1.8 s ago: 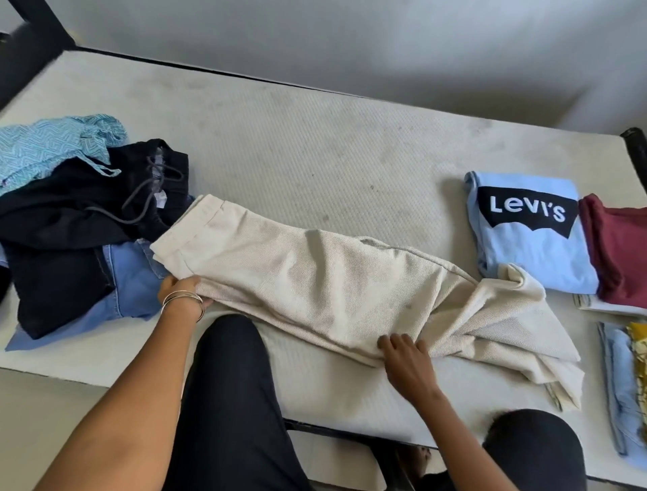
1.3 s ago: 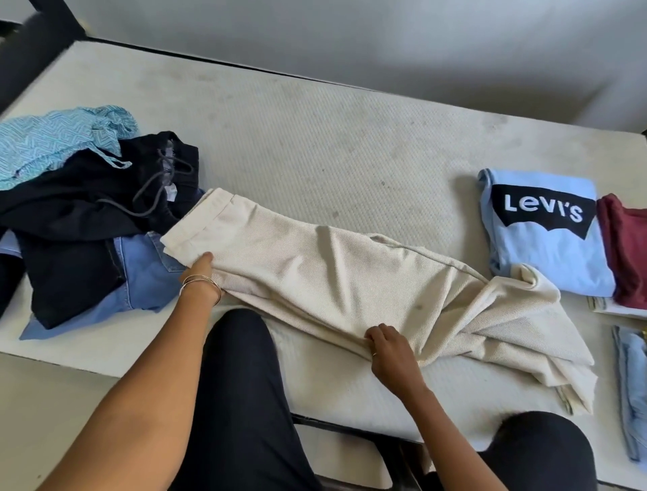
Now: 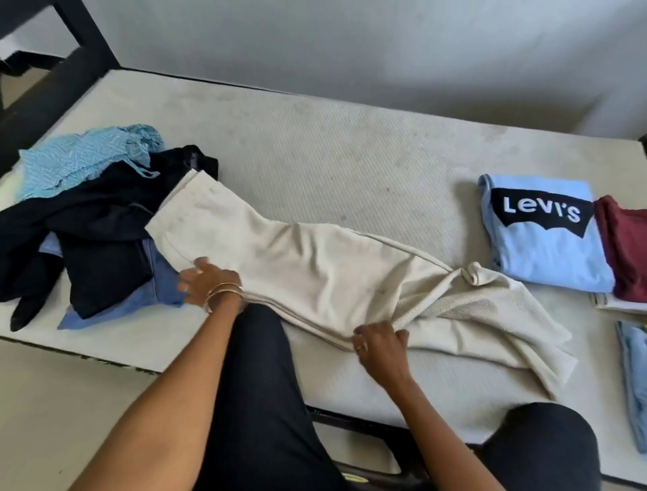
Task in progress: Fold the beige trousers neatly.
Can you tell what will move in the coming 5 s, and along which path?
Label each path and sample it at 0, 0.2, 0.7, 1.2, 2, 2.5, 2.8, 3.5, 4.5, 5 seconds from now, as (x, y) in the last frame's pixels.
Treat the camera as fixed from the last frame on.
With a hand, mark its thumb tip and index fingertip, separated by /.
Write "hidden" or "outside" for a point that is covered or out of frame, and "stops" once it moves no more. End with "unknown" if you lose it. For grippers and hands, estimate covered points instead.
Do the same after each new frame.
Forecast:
beige trousers: (349, 283) (348, 283) (330, 279) (347, 280) (358, 279) (353, 285) (375, 291) (377, 294) (350, 287) (346, 286)
left hand: (224, 276)/(205, 268) (322, 288)/(322, 280) (449, 322)/(433, 293) (490, 320)/(483, 311) (508, 284)/(522, 261) (467, 400)/(495, 362) (514, 376)/(524, 353) (477, 393)/(507, 360) (393, 350)/(400, 332) (215, 257)/(191, 290)
right hand: (358, 345)/(360, 344) (431, 312)/(431, 306) (520, 317)/(540, 332) (520, 348)/(542, 340) (581, 331)/(583, 327) (552, 371)/(569, 391) (613, 395)/(622, 390) (597, 386)/(602, 396) (425, 350)/(429, 317) (347, 289)/(352, 280)

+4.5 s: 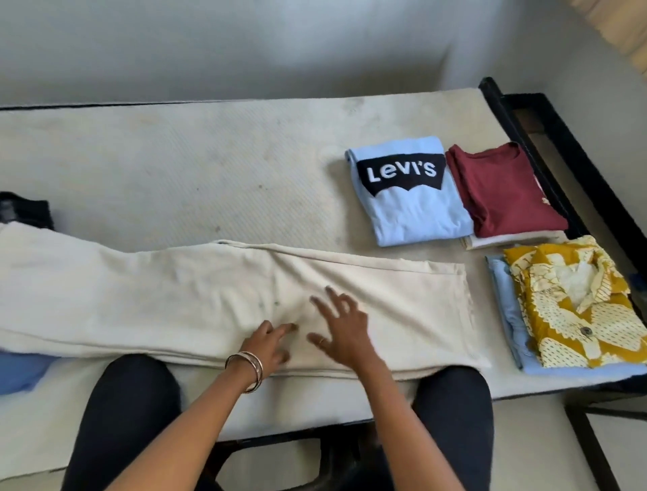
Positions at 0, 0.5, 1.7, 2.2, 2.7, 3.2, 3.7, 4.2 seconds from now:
beige trousers: (222, 304) (223, 301) (341, 310) (358, 313) (354, 312) (294, 299) (295, 298) (252, 291)
left hand: (285, 352)/(292, 330) (50, 321)/(34, 368) (315, 368)/(322, 342) (266, 321)/(241, 297) (278, 314)/(266, 314) (193, 288)/(168, 276) (335, 392)/(335, 335) (206, 264)/(233, 276)
right hand: (312, 343)/(312, 307) (221, 306)/(228, 294) (442, 306)/(408, 313) (447, 330)/(463, 329) (456, 335)/(495, 334) (373, 322)/(418, 318) (377, 313)/(391, 308) (265, 265)/(294, 239)

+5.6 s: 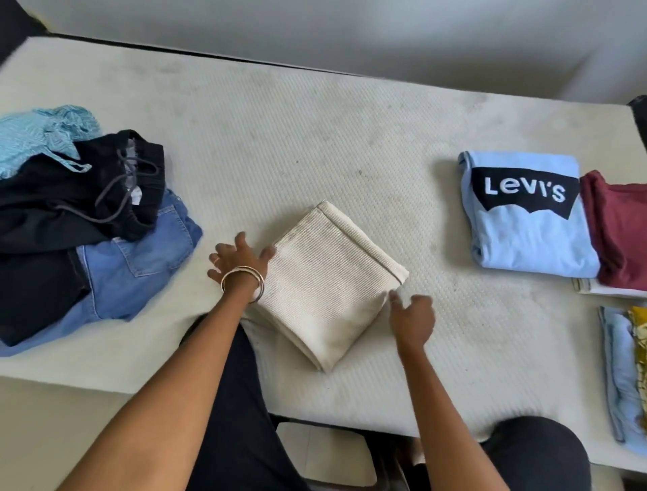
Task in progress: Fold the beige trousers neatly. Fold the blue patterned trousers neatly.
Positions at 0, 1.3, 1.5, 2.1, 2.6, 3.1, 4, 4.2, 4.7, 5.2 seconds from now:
beige trousers: (326, 283) (618, 369) (604, 374) (586, 381) stops
blue zigzag-patterned trousers: (40, 137) (40, 137) (40, 137) (40, 137) (40, 137) (40, 137) outside outside outside (296, 114)
left hand: (268, 247)/(238, 240) (502, 296)/(494, 305) (503, 351)/(473, 303) (459, 363)/(474, 334) (223, 272)/(237, 266) (30, 233)/(28, 222) outside outside outside unknown
right hand: (388, 288)/(405, 295) (632, 344)/(643, 339) (589, 347)/(608, 335) (546, 327)/(555, 321) (309, 242)/(306, 244) (137, 230)/(143, 206) (140, 243)/(122, 213) (111, 217)/(116, 187) (222, 7)/outside (506, 103)/(514, 121)

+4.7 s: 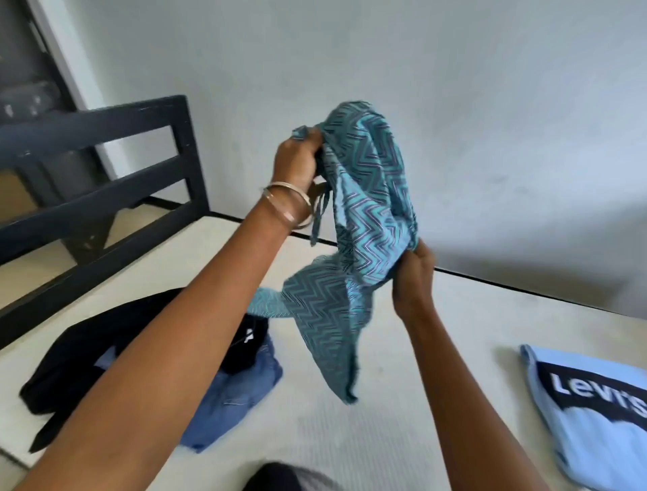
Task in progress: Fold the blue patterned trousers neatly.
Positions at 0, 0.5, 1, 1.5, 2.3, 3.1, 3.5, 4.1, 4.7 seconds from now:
blue zigzag-patterned trousers: (349, 238) (419, 311) (509, 405) (474, 455) (498, 460) (511, 404) (476, 421) (454, 424) (494, 413)
right hand: (385, 252)/(377, 242) (570, 328)/(579, 340) outside/(476, 470) (499, 488)/(498, 480) (554, 397)/(528, 350) outside outside (570, 321)/(567, 337) (573, 290)/(585, 302)

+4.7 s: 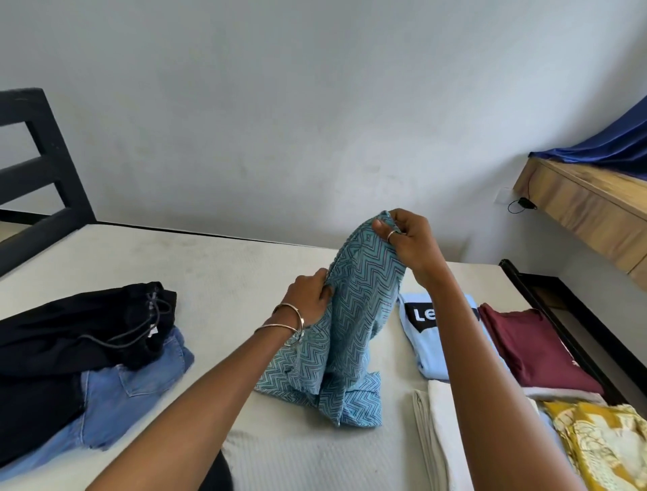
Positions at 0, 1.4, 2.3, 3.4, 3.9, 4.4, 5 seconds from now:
blue zigzag-patterned trousers: (344, 324) (321, 317) (312, 255) (314, 237) (314, 245) (310, 235) (370, 234)
left hand: (326, 285)/(324, 283) (299, 210)/(291, 211) (265, 43)/(277, 37) (378, 63)/(356, 19) (335, 61)/(306, 30) (318, 29)/(280, 12) (243, 53)/(224, 56)
right hand: (375, 227)/(383, 233) (369, 254)/(357, 243) (340, 270)/(342, 269) (338, 231)/(355, 236) (319, 309)/(313, 301) (360, 294)/(358, 290) (461, 222)/(445, 220)

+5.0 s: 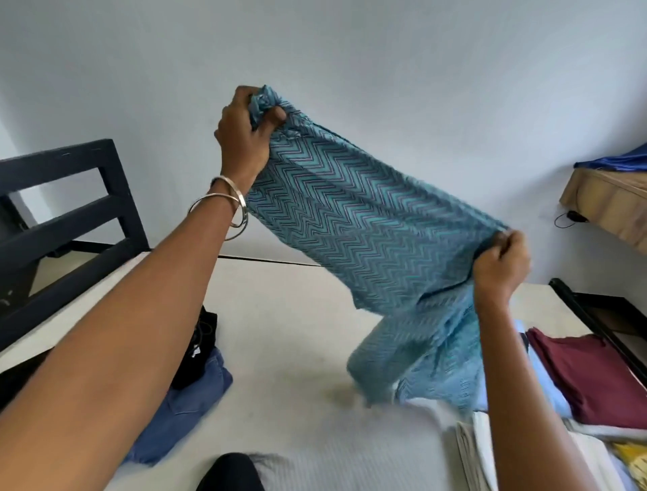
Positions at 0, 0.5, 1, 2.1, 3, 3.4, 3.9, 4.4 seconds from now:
blue zigzag-patterned trousers: (399, 258) (369, 336) (331, 380) (320, 407) (319, 412) (322, 400) (326, 403) (327, 404)
left hand: (277, 103)/(260, 106) (236, 231)/(235, 224) (155, 369)/(160, 368) outside/(364, 450) outside/(373, 461) (502, 426)/(477, 414) (448, 351)/(453, 363) (484, 463)/(482, 429)
right hand: (495, 243)/(478, 241) (436, 301)/(424, 294) (329, 453)/(309, 423) (438, 421)/(437, 426) (530, 482)/(537, 487) (495, 389)/(494, 383) (522, 462)/(544, 487) (515, 453)/(529, 466)

